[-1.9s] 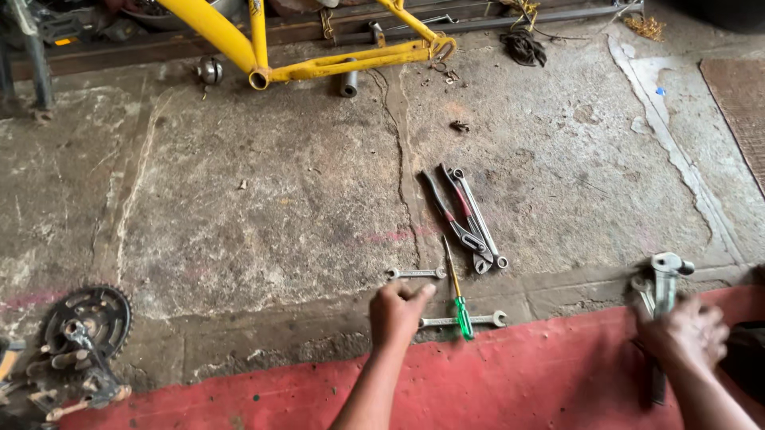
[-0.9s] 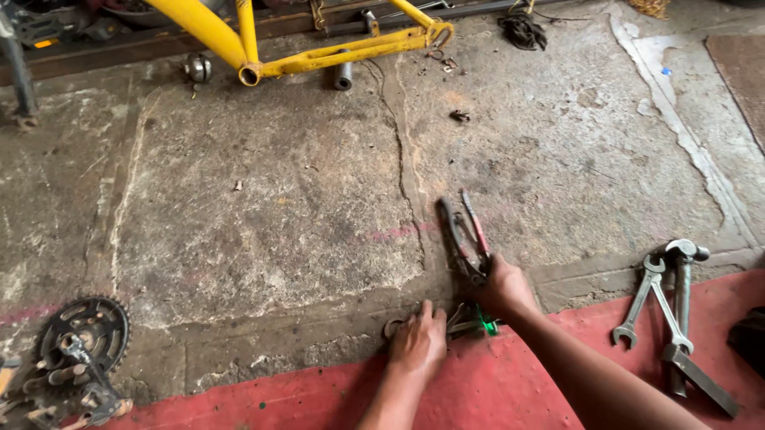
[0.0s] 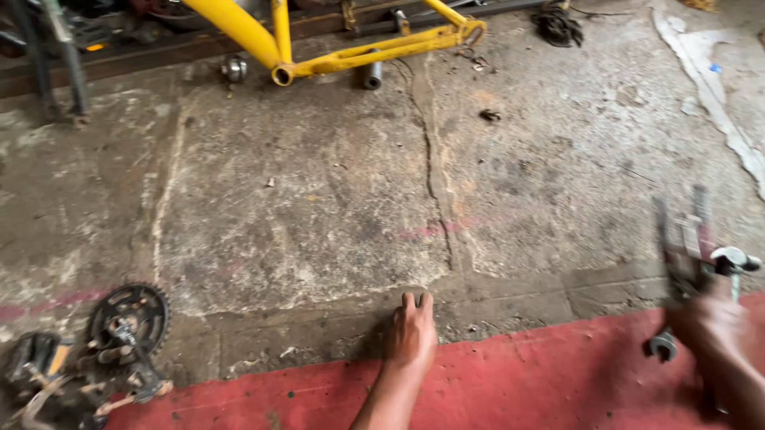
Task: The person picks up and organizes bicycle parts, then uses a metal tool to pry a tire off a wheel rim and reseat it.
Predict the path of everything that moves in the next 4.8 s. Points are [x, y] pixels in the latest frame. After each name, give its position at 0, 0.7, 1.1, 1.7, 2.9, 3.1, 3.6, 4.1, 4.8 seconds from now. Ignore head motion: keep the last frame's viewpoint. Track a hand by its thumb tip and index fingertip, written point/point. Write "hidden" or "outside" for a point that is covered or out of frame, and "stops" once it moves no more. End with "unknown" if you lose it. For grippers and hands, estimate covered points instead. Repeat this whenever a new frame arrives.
bicycle wheel with red spokes and tire: hidden outside outside outside hidden outside [499, 426] outside [632, 106]
red-handled pliers with ring spanner: [684, 239] hidden hidden hidden hidden hidden [702, 308] stops
rusty metal ring: [406, 311] [251, 332] [148, 346] stops
left hand: [430, 315]/[427, 299] [150, 293]/[155, 304] outside unknown
right hand: [602, 280]/[629, 269] [446, 280]/[457, 255] [409, 286]/[418, 254] [354, 284]/[352, 225] [518, 372]/[507, 279] [530, 349]/[521, 252] [726, 200]/[735, 125] outside outside

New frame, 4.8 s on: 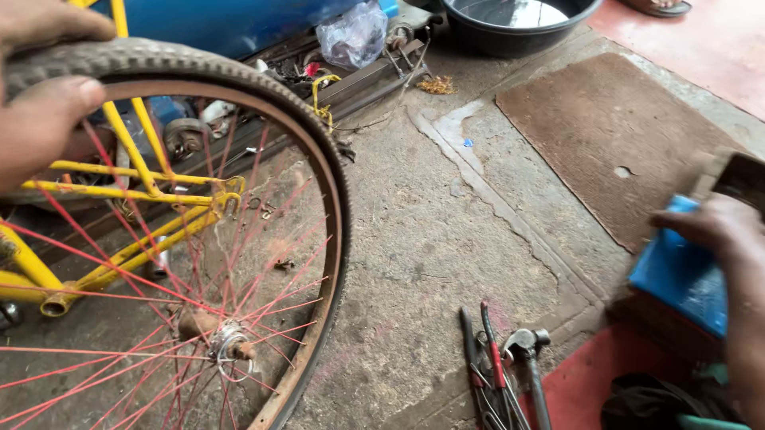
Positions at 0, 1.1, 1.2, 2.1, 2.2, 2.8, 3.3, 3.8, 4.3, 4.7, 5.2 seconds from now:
bicycle wheel with red spokes and tire: [213, 332] [155, 395] [152, 399] outside outside hidden hidden hidden hidden hidden hidden
wooden toolbox with blue lid: [705, 263] [528, 249] [524, 247] hidden hidden hidden hidden hidden hidden hidden hidden
left hand: [84, 93]/[99, 37] outside outside outside outside unknown
right hand: [648, 220]/[692, 222] [449, 242]/[437, 233] [447, 231]/[441, 225] outside/[146, 411] outside unknown

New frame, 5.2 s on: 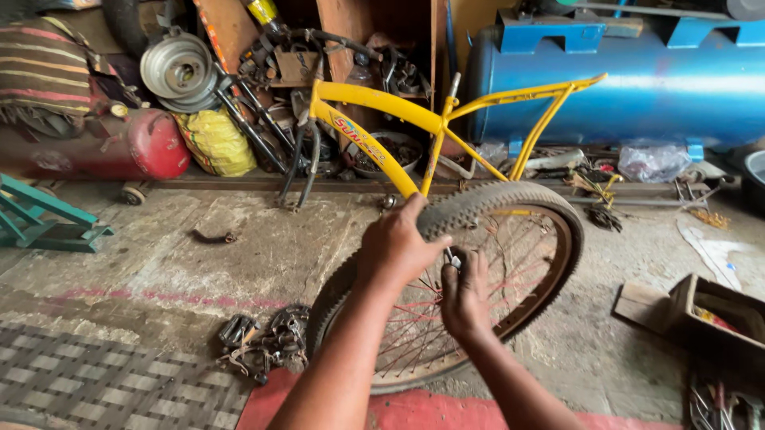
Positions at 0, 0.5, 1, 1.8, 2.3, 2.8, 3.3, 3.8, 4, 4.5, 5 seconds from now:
bicycle wheel with red spokes and tire: [440, 299] [439, 307] [430, 311] [425, 325] [425, 321] [417, 312] [390, 307] [423, 317] [448, 320] [439, 323] [435, 321]
flat metal tire lever: [453, 258] [433, 289] [475, 258] [457, 226] [448, 227] [429, 234] [509, 220] [500, 220] [497, 221] [484, 216] [467, 222]
hooked metal tire lever: hidden hidden [390, 278] [376, 297] [369, 295] [336, 293] [306, 291] [329, 295] hidden hidden hidden
left hand: [450, 240]/[424, 203] [438, 246]/[415, 209] [412, 248]/[379, 208] [425, 236]/[405, 224] [416, 240]/[392, 223] [399, 237]/[377, 215] [342, 235]/[304, 208] [448, 216]/[420, 202] [445, 232]/[417, 211] [446, 225]/[419, 207] [450, 223]/[420, 215]
right hand: [456, 266]/[462, 249] [431, 291]/[432, 285] [480, 267]/[477, 264] [468, 219]/[482, 217] [448, 229]/[464, 236] [426, 241]/[426, 253] [517, 229]/[517, 228] [514, 212]/[515, 211] [503, 212]/[507, 214] [499, 213]/[504, 209] [496, 228]/[496, 239]

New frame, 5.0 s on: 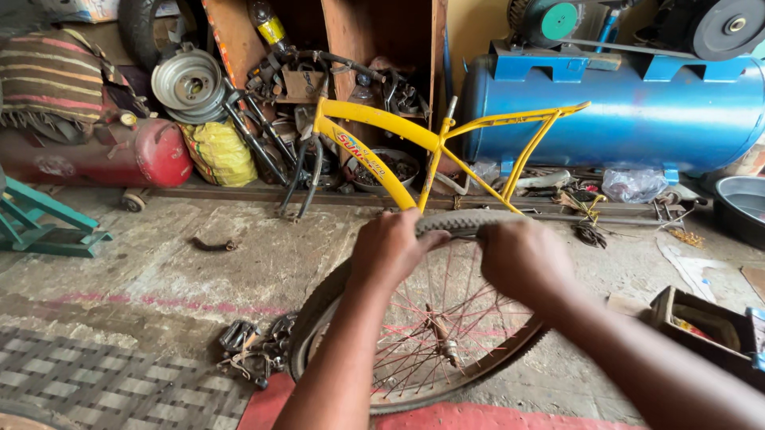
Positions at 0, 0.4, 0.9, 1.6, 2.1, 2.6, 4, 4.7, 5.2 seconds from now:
bicycle wheel with red spokes and tire: [438, 332] [442, 331] [440, 324] [432, 326] [432, 308] [398, 329] [413, 333] [381, 337] [387, 341]
flat metal tire lever: [469, 236] [459, 238] [446, 239] [443, 238] [435, 248] hidden [426, 247] [456, 253] [449, 244]
hooked metal tire lever: hidden hidden [370, 333] hidden hidden [307, 354] [291, 370] [278, 381] [267, 389]
left hand: [454, 237]/[424, 229] [443, 249]/[415, 227] [422, 241]/[395, 220] [420, 242]/[397, 223] [418, 245]/[399, 219] [376, 246]/[336, 213] [415, 255]/[385, 232] [399, 249]/[366, 225] [423, 241]/[402, 233]
right hand: [497, 243]/[496, 254] [477, 234]/[483, 241] [456, 237]/[454, 237] [451, 247]/[453, 250] [432, 264]/[435, 266] [499, 231]/[494, 224] [440, 256]/[443, 261] [474, 260]/[470, 251] [461, 240]/[466, 243]

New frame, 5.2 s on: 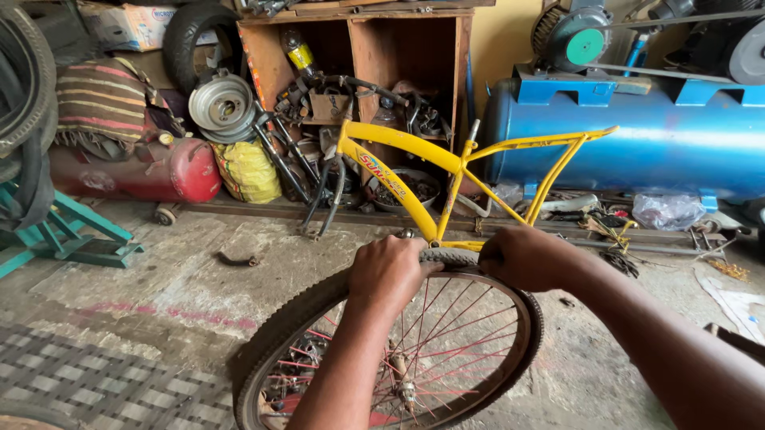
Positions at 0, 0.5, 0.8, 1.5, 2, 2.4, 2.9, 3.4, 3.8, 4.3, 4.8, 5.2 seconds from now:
bicycle wheel with red spokes and tire: [400, 370] [402, 365] [437, 328] [416, 336] [414, 339] [413, 331] [400, 341] [438, 329] [443, 345] stops
flat metal tire lever: [469, 270] [448, 281] [425, 286] [471, 256] [438, 247] [428, 270] [488, 258] [502, 224] [469, 262] [457, 260] [452, 257] [449, 260]
left hand: [440, 268]/[419, 258] [441, 270]/[423, 245] [414, 278]/[394, 233] [408, 253]/[384, 222] [411, 260]/[390, 236] [403, 273]/[387, 241] [411, 274]/[361, 238] [414, 258]/[393, 232] [434, 260]/[416, 253] [446, 264]/[424, 261] [439, 264]/[412, 257] [438, 265]/[412, 254]
right hand: [481, 267]/[487, 270] [434, 297]/[429, 293] [433, 288]/[421, 290] [482, 267]/[481, 264] [464, 240]/[457, 243] [419, 282]/[410, 286] [495, 274]/[485, 273] [507, 248]/[492, 246] [483, 260]/[484, 258] [472, 255]/[476, 257] [471, 252]/[474, 253] [464, 257]/[467, 256]

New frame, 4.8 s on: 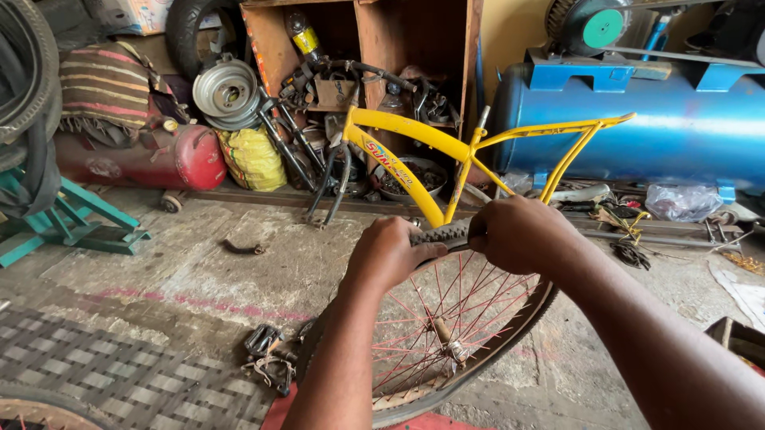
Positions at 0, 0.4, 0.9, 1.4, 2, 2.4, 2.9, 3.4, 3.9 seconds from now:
bicycle wheel with red spokes and tire: [445, 334] [444, 336] [435, 328] [411, 329] [428, 346] [424, 345] [424, 345] [482, 285] [462, 311]
flat metal tire lever: [459, 247] [455, 250] [430, 263] [509, 242] [479, 245] [461, 251] [448, 257] [457, 248] hidden
left hand: [446, 254]/[418, 247] [444, 255]/[417, 244] [405, 262]/[402, 242] [347, 254]/[339, 224] [440, 244]/[413, 240] [442, 247]/[414, 248] [446, 259]/[409, 235] [459, 243]/[418, 218] [446, 242]/[428, 218]
right hand: [478, 242]/[481, 243] [470, 247]/[474, 247] [429, 274]/[427, 275] [529, 251]/[519, 243] [494, 246]/[493, 241] [468, 252]/[467, 251] [450, 273]/[450, 270] [461, 269]/[457, 260] [481, 314]/[473, 301]

